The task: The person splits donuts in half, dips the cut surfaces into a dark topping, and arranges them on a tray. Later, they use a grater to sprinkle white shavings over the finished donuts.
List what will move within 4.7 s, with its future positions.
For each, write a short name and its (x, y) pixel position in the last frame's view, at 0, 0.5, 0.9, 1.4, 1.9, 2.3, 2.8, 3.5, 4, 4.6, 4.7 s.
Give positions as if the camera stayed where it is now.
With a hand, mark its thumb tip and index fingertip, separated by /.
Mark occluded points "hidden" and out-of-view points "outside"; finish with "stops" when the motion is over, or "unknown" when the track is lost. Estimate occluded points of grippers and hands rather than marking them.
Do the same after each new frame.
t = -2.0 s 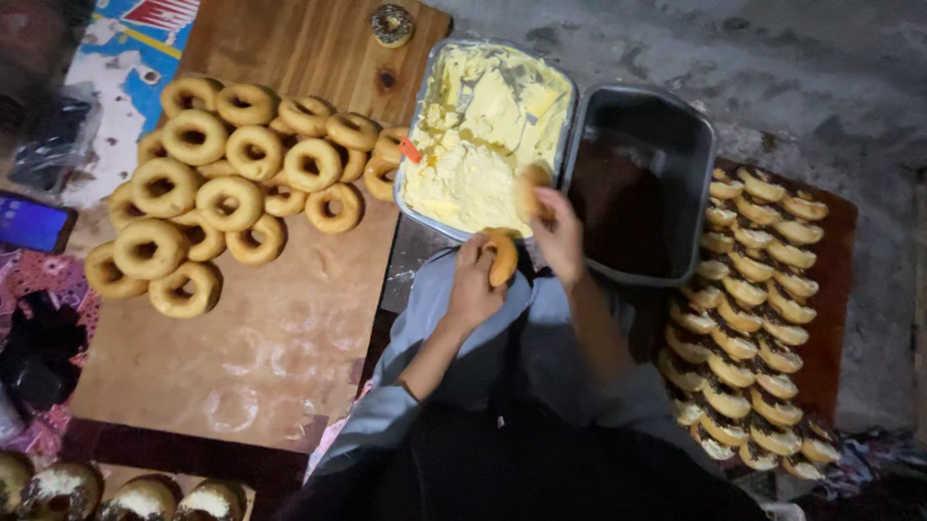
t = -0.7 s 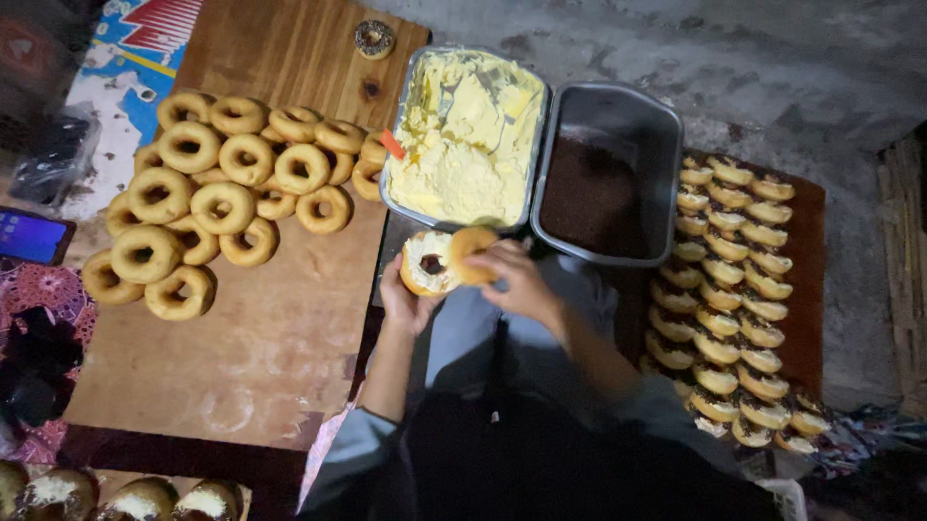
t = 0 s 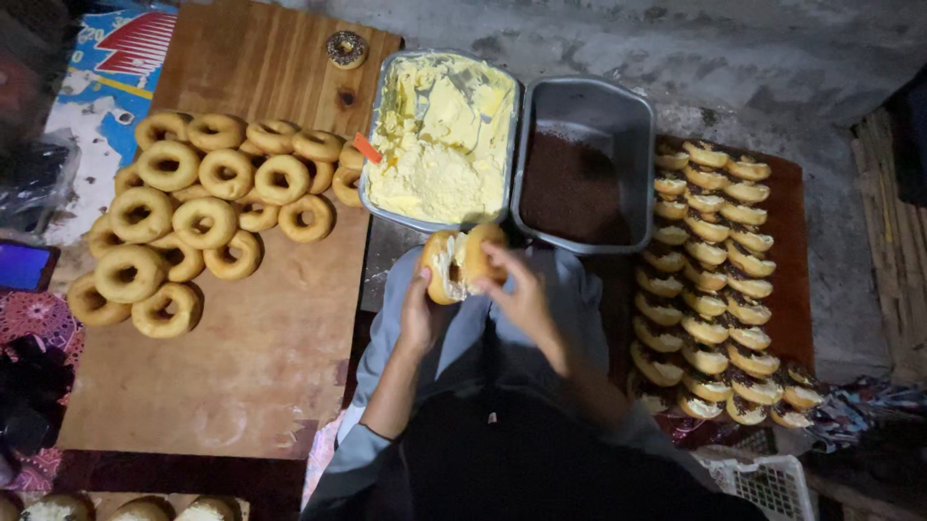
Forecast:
ring donut: (484, 256) (472, 281) (489, 232) (516, 243) (553, 248) (513, 263) (551, 215) (802, 343) (790, 343) (796, 372) (796, 372)
ring donut: (445, 268) (427, 253) (463, 274) (476, 269) (495, 268) (464, 273) (468, 287) (466, 270) (474, 279) (555, 254) (579, 206)
left hand: (425, 270)/(440, 245) (428, 278)/(418, 247) (429, 272)/(453, 256) (440, 265)/(466, 249) (459, 260)/(488, 249) (433, 267)/(456, 253) (437, 281)/(459, 274) (431, 263)/(452, 254) (440, 272)/(460, 262) (477, 276)/(494, 278) (450, 273)/(468, 273)
right hand: (480, 282)/(488, 249) (472, 297)/(470, 268) (474, 257)/(485, 222) (516, 252)/(526, 226) (531, 270)/(546, 250) (536, 284)/(517, 253) (554, 220)/(551, 205) (823, 355)/(832, 346) (821, 344)/(843, 345) (575, 246)/(560, 235) (582, 209)/(578, 201)

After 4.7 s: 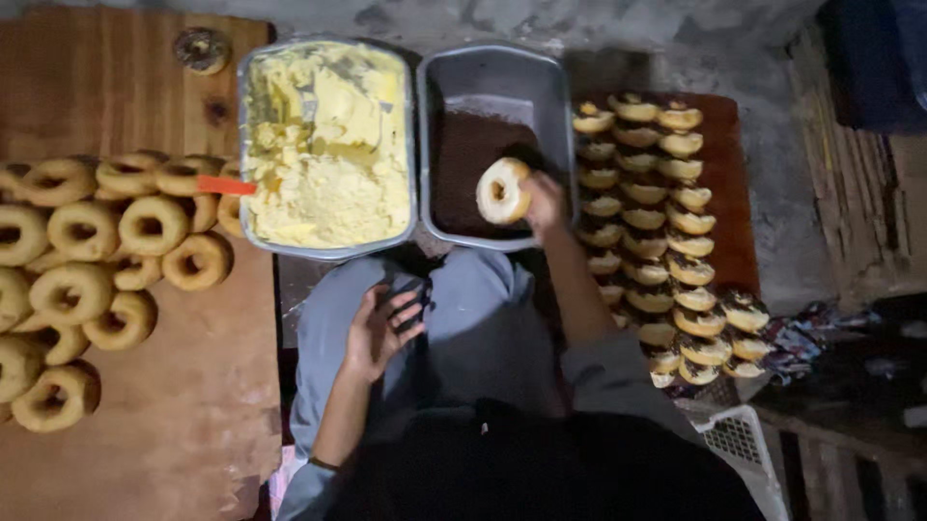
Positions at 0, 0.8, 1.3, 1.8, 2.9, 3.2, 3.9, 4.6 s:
ring donut: (504, 191) (579, 232) (758, 273) (736, 274) (731, 288) stops
ring donut: (152, 226) (152, 226) (152, 226) (152, 226) (161, 240) (173, 258) (462, 359) (315, 263)
ring donut: (196, 262) (196, 262) (196, 262) (196, 262) hidden hidden (380, 326) (313, 312)
left hand: (373, 293)/(394, 288) (327, 304)/(354, 294) (233, 333)/(251, 325) (204, 373)/(224, 375) (178, 239)/(134, 269) (191, 252)/(146, 267) (341, 325)/(368, 317) (271, 322)/(301, 301)
right hand: (509, 192)/(504, 182) (618, 229)/(601, 217) (785, 276)/(780, 264) (773, 273)/(778, 272) (598, 289)/(600, 277) (508, 281)/(510, 270) (463, 339)/(446, 314) (342, 288)/(325, 263)

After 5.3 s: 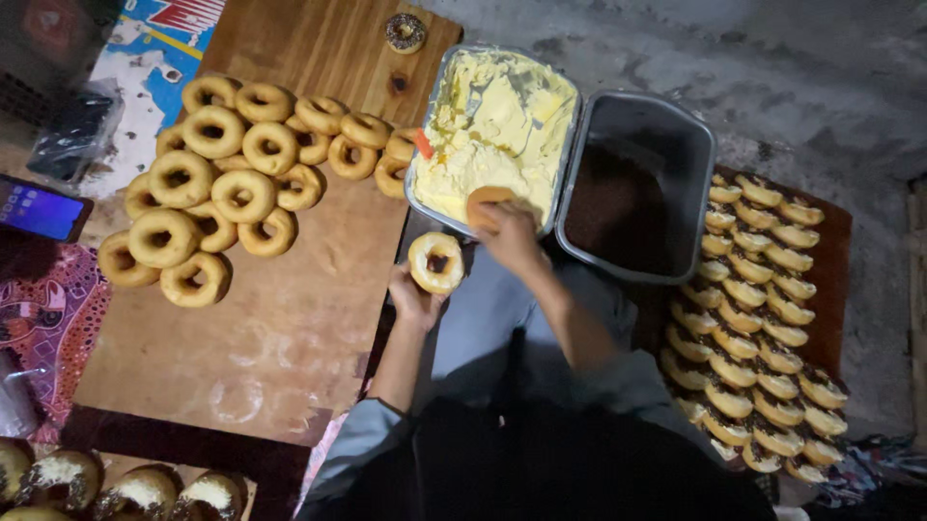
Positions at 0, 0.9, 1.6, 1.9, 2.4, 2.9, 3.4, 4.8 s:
ring donut: (492, 210) (509, 283) (534, 249) (587, 202) (654, 247) (868, 356) (835, 345) (830, 362)
ring donut: (436, 262) (491, 278) (483, 262) (501, 285) (488, 281) (503, 271) (517, 275) (682, 259)
left hand: (407, 259)/(430, 253) (469, 266)/(484, 250) (447, 256)/(476, 246) (464, 276)/(493, 271) (448, 273)/(476, 268) (463, 258)/(485, 253) (475, 269)/(498, 258) (413, 268)/(438, 264)
right hand: (472, 236)/(473, 209) (513, 293)/(515, 277) (549, 274)/(545, 240) (595, 202)/(600, 186) (692, 255)/(684, 243) (898, 367)/(910, 363) (859, 356)/(858, 355) (716, 266)/(708, 255)

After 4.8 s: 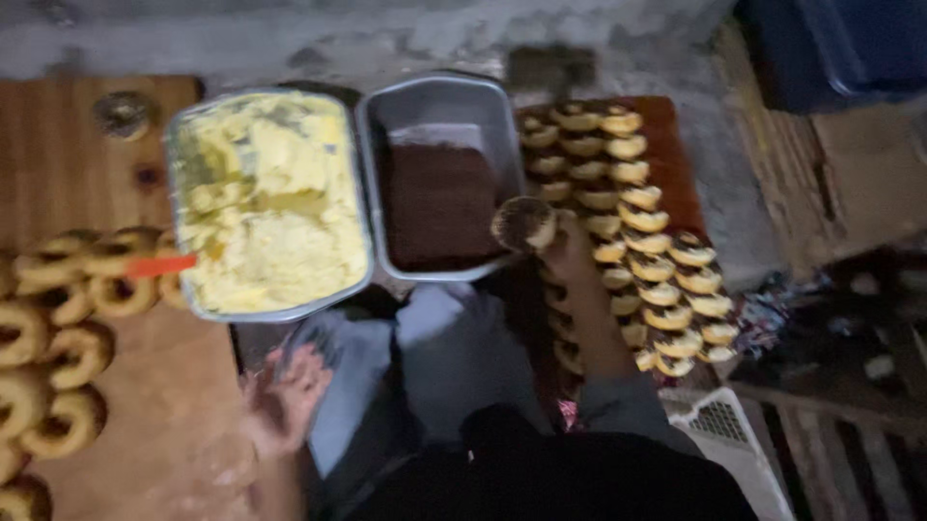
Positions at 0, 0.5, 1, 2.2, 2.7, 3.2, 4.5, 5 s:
ring donut: (524, 224) (711, 210) (684, 206) (674, 234) stops
ring donut: hidden hidden hidden (155, 231) (119, 297) (313, 441) (221, 322) (228, 371)
ring donut: hidden hidden hidden hidden (152, 325) (303, 464) (224, 392) (235, 418)
right hand: (558, 215)/(547, 207) (729, 214)/(748, 201) (697, 199)/(707, 201) (567, 289)/(567, 274) (562, 299)/(568, 290) (358, 411)/(353, 356) (287, 334)/(261, 317) (286, 363)/(261, 330)

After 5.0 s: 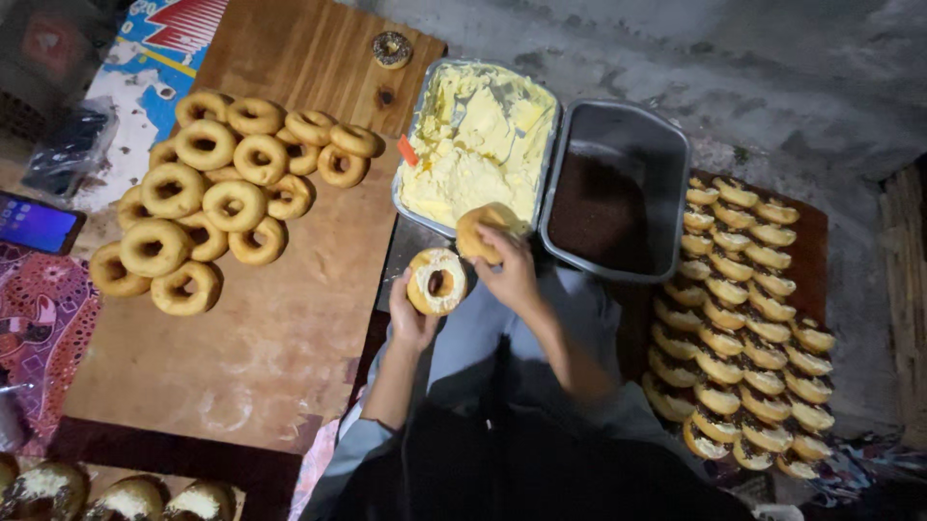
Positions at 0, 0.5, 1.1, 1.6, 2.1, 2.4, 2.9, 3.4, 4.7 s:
ring donut: (485, 233) (488, 285) (528, 281) (531, 263) (512, 282) (600, 214) (614, 242) (844, 317) (813, 296)
ring donut: (436, 282) (459, 288) (482, 298) (488, 296) (474, 281) (488, 304) (474, 299) (470, 292) (587, 246)
left hand: (408, 270)/(432, 260) (449, 302)/(459, 270) (458, 289)/(480, 273) (453, 281)/(485, 274) (448, 267)/(480, 261) (453, 286)/(481, 283) (439, 287)/(464, 282) (440, 278)/(460, 272) (497, 275)/(511, 275)
right hand: (466, 269)/(466, 235) (492, 315)/(492, 294) (511, 304)/(526, 275) (514, 295)/(527, 261) (519, 324)/(513, 283) (593, 222)/(598, 204) (642, 240)/(633, 233) (867, 328)/(876, 322) (609, 245)/(593, 232)

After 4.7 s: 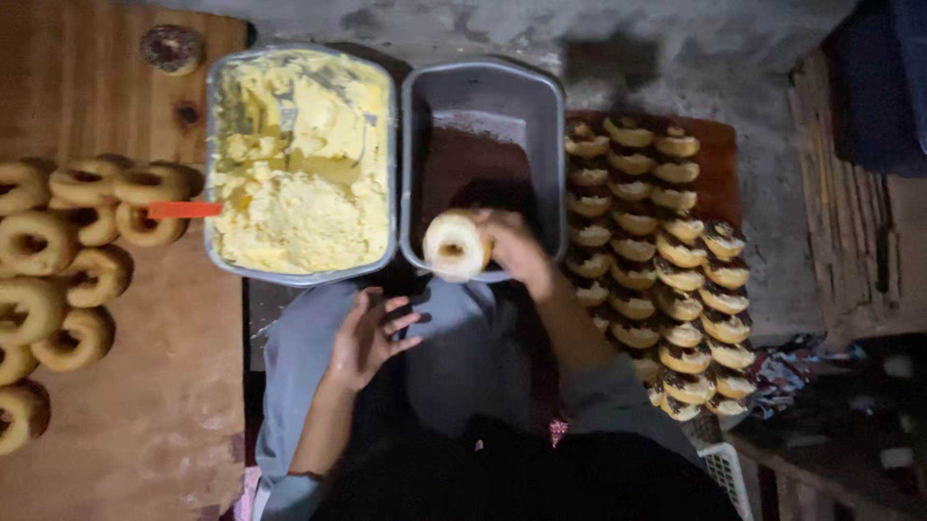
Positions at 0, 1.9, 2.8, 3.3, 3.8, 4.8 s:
ring donut: (456, 245) (720, 206) (697, 223) (697, 223) hidden hidden
ring donut: (151, 184) (151, 184) (113, 182) (264, 370) (230, 346) (249, 261)
ring donut: (151, 224) (151, 224) (219, 323) (261, 384) (248, 361) (243, 327)
left hand: (360, 301)/(381, 293) (150, 391)/(162, 383) (136, 186)/(108, 219) (265, 372)/(251, 355) (218, 339)/(250, 323) (197, 319)/(243, 295)
right hand: (484, 235)/(466, 222) (728, 203)/(740, 204) (601, 327)/(606, 314) (334, 378)/(342, 333) (270, 339)/(261, 311) (266, 287)/(252, 262)

